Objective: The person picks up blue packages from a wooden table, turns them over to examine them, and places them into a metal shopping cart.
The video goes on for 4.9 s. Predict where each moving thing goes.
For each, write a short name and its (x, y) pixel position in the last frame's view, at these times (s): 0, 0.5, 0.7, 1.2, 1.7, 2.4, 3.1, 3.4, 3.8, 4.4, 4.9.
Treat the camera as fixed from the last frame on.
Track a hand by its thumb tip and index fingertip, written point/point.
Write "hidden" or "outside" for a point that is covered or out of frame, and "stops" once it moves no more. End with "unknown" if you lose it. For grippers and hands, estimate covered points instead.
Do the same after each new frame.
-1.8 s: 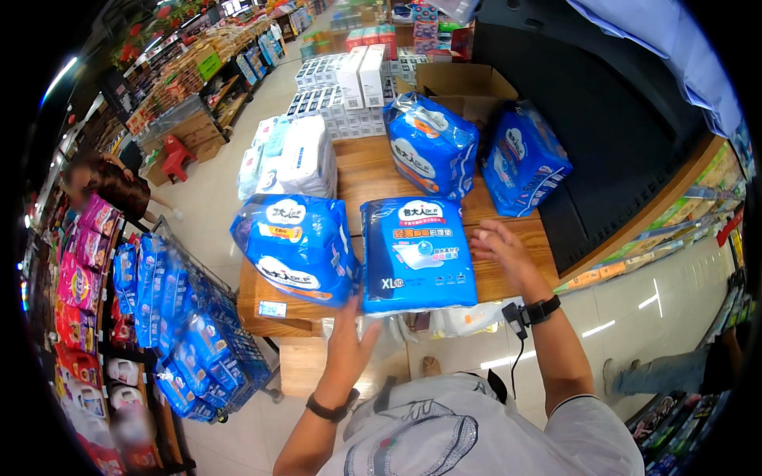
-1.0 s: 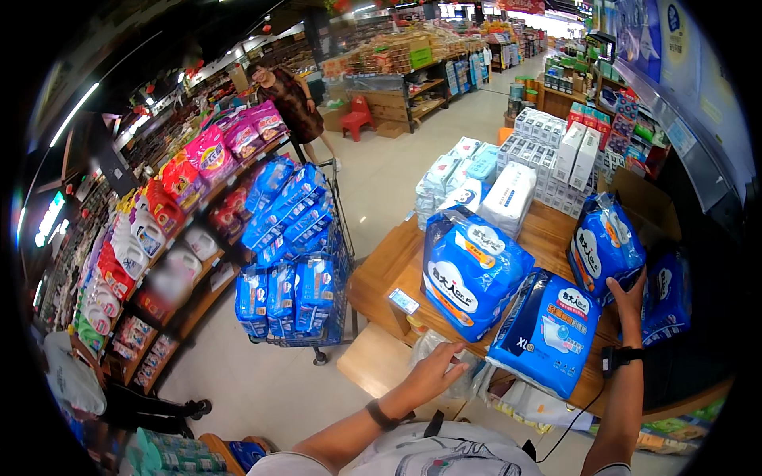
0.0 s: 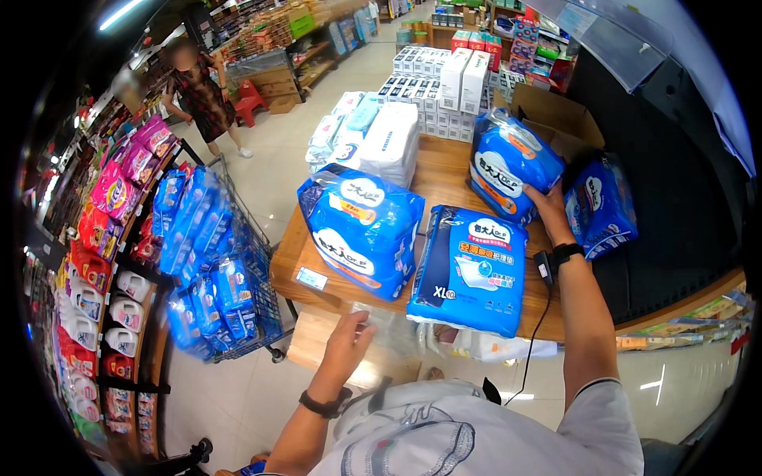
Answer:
blue diaper pack with orange stripe: (514, 167) (481, 163) stops
blue XL care pad pack: (599, 207) (599, 207) (599, 207) (595, 208) (595, 220) (577, 285) (577, 285) (589, 272) (597, 274) (592, 311) (618, 250)
left hand: (373, 330)/(367, 316) (379, 336)/(375, 323) (382, 339)/(379, 326) (397, 338)/(396, 326) (386, 342)/(384, 332) (399, 333)/(398, 323) (406, 341)/(406, 330) (417, 350)/(418, 338) (462, 353)/(467, 338) (546, 360)/(535, 335) (582, 295)/(566, 269)
right hand: (526, 186)/(544, 168) (511, 195)/(528, 176) (560, 224)/(565, 216) (583, 235)/(594, 239) (612, 243)/(607, 248) (623, 279)/(617, 289) (623, 278)/(616, 289) (633, 275)/(625, 286) (619, 299)/(617, 295) (590, 360)/(620, 330) (597, 292)/(628, 276)

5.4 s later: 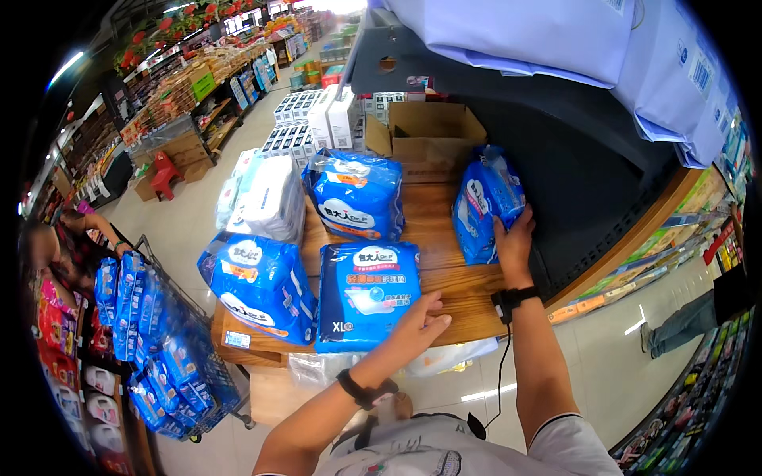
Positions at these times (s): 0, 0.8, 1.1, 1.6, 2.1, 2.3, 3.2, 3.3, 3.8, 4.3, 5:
blue XL care pad pack: (368, 296) (368, 296) (369, 297) (372, 305) (372, 312) (375, 315) (394, 319) (389, 320) (421, 305) (428, 299) (453, 275)
left hand: (449, 319)/(438, 293) (322, 354)/(321, 342) (316, 342)/(312, 332) (325, 335)/(326, 330) (325, 340)/(326, 330) (334, 346)/(332, 332) (353, 343)/(352, 331) (355, 346)/(357, 335) (349, 329)/(355, 318) (354, 322)/(361, 307) (397, 327)/(397, 317)
right hand: (495, 218)/(526, 201) (445, 266)/(444, 267) (424, 271)/(419, 287) (419, 280)/(410, 293) (415, 295)/(406, 296) (421, 302)/(405, 300) (432, 306)/(418, 305) (438, 310)/(424, 306) (470, 307)/(460, 292) (484, 296)/(473, 289) (483, 288)/(493, 271)

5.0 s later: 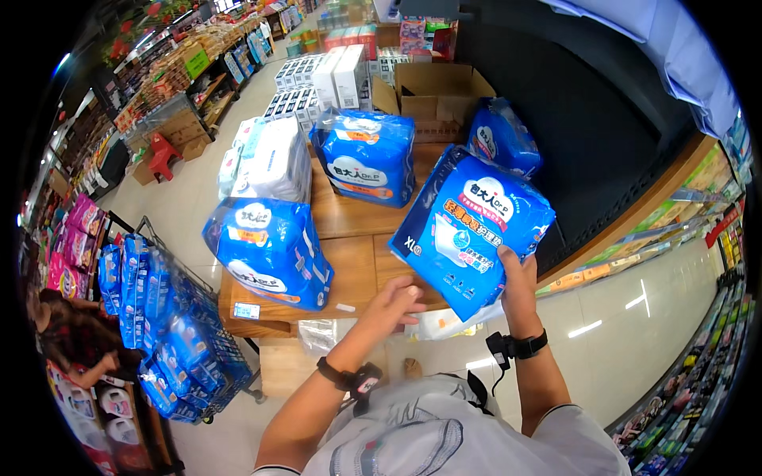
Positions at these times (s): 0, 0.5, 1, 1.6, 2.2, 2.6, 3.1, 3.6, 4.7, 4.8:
blue XL care pad pack: (474, 232) (474, 217) (463, 163) (454, 160) (461, 167) stops
blue XL care pad pack: (161, 393) (161, 393) (161, 393) (161, 393) (161, 393) (161, 393) (161, 393) (161, 393) (156, 390) (145, 392)
left hand: (416, 287)/(414, 277) (455, 252)/(444, 237) (451, 227)/(439, 215) (403, 299)/(399, 291) (310, 342)/(315, 335) (294, 358)/(302, 351) (267, 378)/(275, 375) (171, 405)/(173, 404) (145, 401)/(151, 406) (132, 401)/(139, 407)
right hand: (503, 246)/(511, 230) (457, 271)/(484, 247) (454, 200)/(489, 192) (453, 191)/(489, 184) (417, 180)/(432, 165) (401, 164)/(411, 156) (373, 224)/(367, 228) (174, 474)/(159, 467) (210, 374)/(207, 377) (207, 374)/(207, 378)

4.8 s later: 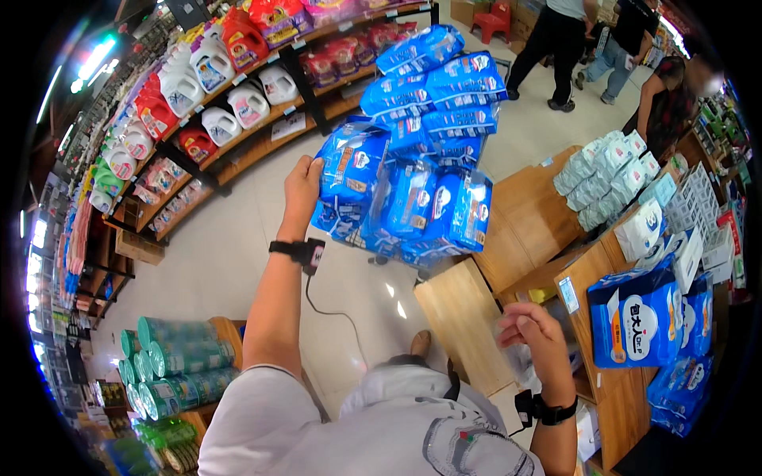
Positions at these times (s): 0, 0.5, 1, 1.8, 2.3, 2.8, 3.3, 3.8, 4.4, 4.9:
blue XL care pad pack: (351, 176) (463, 224) (531, 259) (534, 221) (544, 235) (527, 260) (530, 261) (535, 262) (496, 237) (494, 243)
left hand: (320, 161)/(316, 173) (491, 317)/(495, 284) (479, 292)/(481, 226) (463, 225)/(474, 207) (429, 201)/(454, 188) (468, 244)/(472, 216) (473, 249)/(473, 219) (479, 225)/(485, 217) (485, 238)/(524, 247) (492, 249)/(529, 256)
right hand: (522, 318)/(507, 311) (524, 224)/(480, 207) (577, 261)/(536, 237) (625, 291)/(586, 248) (612, 284)/(588, 249) (592, 291)/(570, 258) (594, 293)/(574, 261) (619, 305)/(605, 253) (468, 389)/(476, 363) (473, 398)/(478, 382)

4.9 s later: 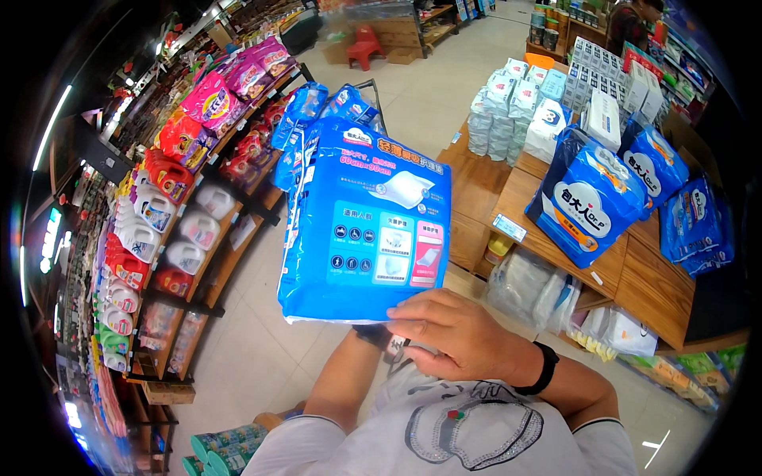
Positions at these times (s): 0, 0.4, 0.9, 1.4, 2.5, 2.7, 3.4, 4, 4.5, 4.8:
blue XL care pad pack: (367, 226) (367, 220) (442, 239) (446, 242) (445, 247) (451, 242) (488, 258) (609, 319) (702, 319) (697, 329)
left hand: (380, 232)/(419, 219) (386, 235)/(423, 224) (379, 237)/(404, 230) (366, 228)/(392, 223) (378, 260)/(381, 231) (389, 271)/(387, 232) (415, 275)/(417, 246) (537, 322)/(544, 297) (698, 277)/(698, 251) (689, 320)/(675, 301)
right hand: (415, 348)/(398, 329) (456, 311)/(447, 290) (504, 257)/(483, 228) (522, 221)/(494, 222) (505, 258)/(492, 227) (482, 288)/(488, 236) (511, 326)/(526, 264) (619, 376)/(638, 325) (679, 349)/(701, 346) (676, 351)/(691, 346)

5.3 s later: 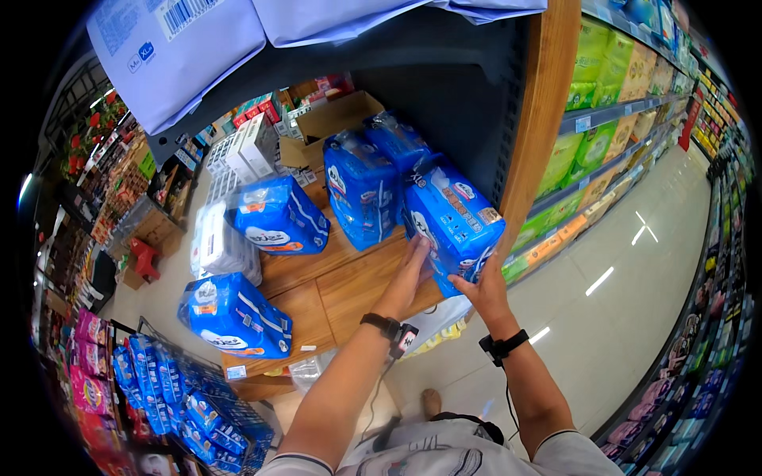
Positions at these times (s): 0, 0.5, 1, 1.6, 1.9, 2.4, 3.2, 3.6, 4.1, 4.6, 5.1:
blue diaper pack with orange stripe: (281, 217) (281, 217) (274, 220) (269, 224) (263, 228) (249, 225) stops
blue XL care pad pack: (207, 444) (207, 444) (207, 444) (207, 444) (207, 444) (207, 444) (207, 444) (209, 444) (169, 451) (164, 435) (194, 424)
left hand: (423, 241)/(428, 233) (347, 230)/(330, 217) (301, 216)/(283, 197) (257, 216)/(259, 209) (242, 231)/(245, 229) (206, 298)/(200, 284) (211, 456)/(211, 462) (213, 451)/(215, 455) (156, 452)/(163, 454) (137, 429)/(145, 430) (171, 443)/(178, 426)
right hand: (450, 281)/(484, 242) (478, 311)/(491, 290) (431, 328)/(433, 316) (425, 333)/(426, 325) (409, 339)/(411, 331) (386, 352)/(386, 345) (290, 421)/(291, 415) (275, 435)/(278, 430) (234, 448)/(223, 426) (186, 442)/(174, 405) (201, 417)/(208, 394)

